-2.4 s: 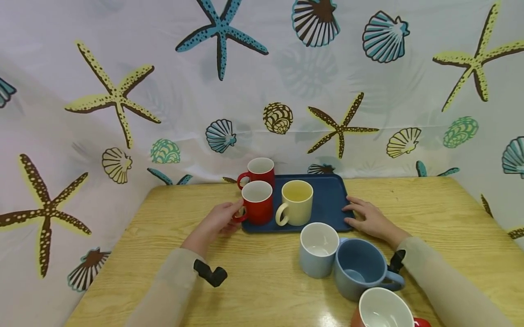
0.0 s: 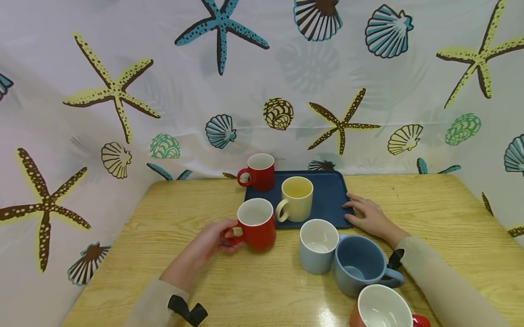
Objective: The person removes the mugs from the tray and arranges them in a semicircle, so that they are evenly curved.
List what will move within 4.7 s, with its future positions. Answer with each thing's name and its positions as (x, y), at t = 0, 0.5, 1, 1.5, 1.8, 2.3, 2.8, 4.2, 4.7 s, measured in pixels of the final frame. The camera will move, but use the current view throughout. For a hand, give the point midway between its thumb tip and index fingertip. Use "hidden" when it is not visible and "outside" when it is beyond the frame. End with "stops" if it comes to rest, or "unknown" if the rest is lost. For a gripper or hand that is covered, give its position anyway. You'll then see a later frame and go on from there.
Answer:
red mug with white interior: (256, 224) (267, 237) (275, 243) (279, 247) stops
left hand: (223, 222) (232, 231) (238, 236) (241, 238) (243, 239) (247, 238) (245, 228) (258, 200) (263, 198)

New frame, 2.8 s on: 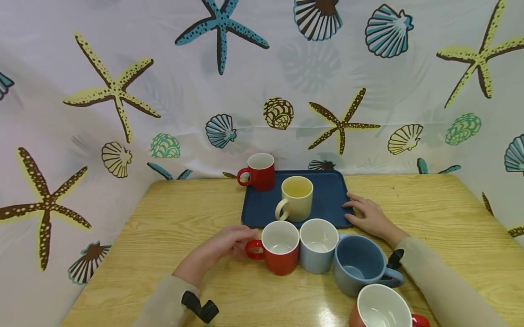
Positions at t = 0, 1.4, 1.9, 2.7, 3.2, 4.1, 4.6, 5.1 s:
pale yellow mug: (296, 198) (296, 198) (296, 198) (296, 198) (296, 199) (289, 194) (280, 193) (266, 193)
left hand: (245, 228) (258, 199) (263, 198) (272, 200) (271, 199) (262, 194) (254, 193) (242, 195)

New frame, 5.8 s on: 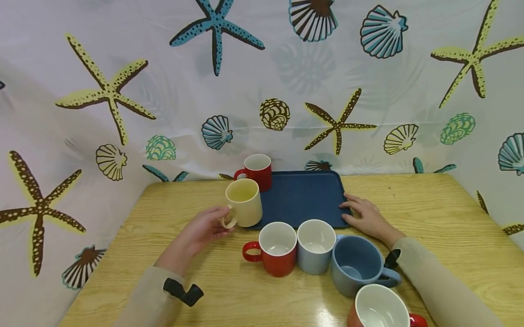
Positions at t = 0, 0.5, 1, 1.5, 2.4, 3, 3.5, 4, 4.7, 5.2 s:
pale yellow mug: (243, 203) (229, 214) (218, 228) (214, 247) (230, 273) (241, 275) stops
left hand: (220, 206) (207, 217) (193, 232) (187, 252) (196, 275) (208, 275) (212, 274) (210, 262) (216, 243) (219, 230)

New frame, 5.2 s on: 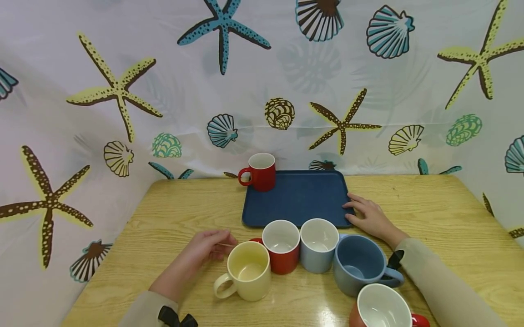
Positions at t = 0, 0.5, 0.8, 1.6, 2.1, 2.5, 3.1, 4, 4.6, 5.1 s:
left hand: (223, 228) (227, 215) (229, 207) (226, 187) (226, 176) (225, 173) (227, 174) (232, 171) stops

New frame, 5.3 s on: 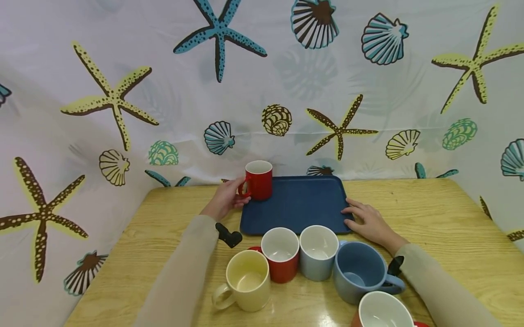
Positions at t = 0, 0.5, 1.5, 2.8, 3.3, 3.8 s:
red mug with white interior: (259, 181) (257, 184) (245, 194) (215, 225) (200, 244) (186, 269)
left hand: (233, 177) (231, 181) (217, 192) (184, 231) (167, 251) (156, 272)

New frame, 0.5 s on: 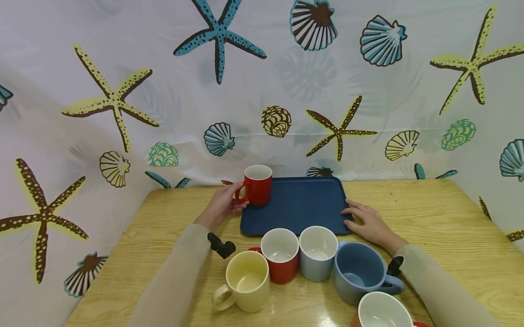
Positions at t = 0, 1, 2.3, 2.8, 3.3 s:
red mug with white interior: (257, 185) (244, 195) (215, 226) (200, 245) (186, 270)
left hand: (231, 182) (217, 193) (184, 232) (167, 252) (156, 273)

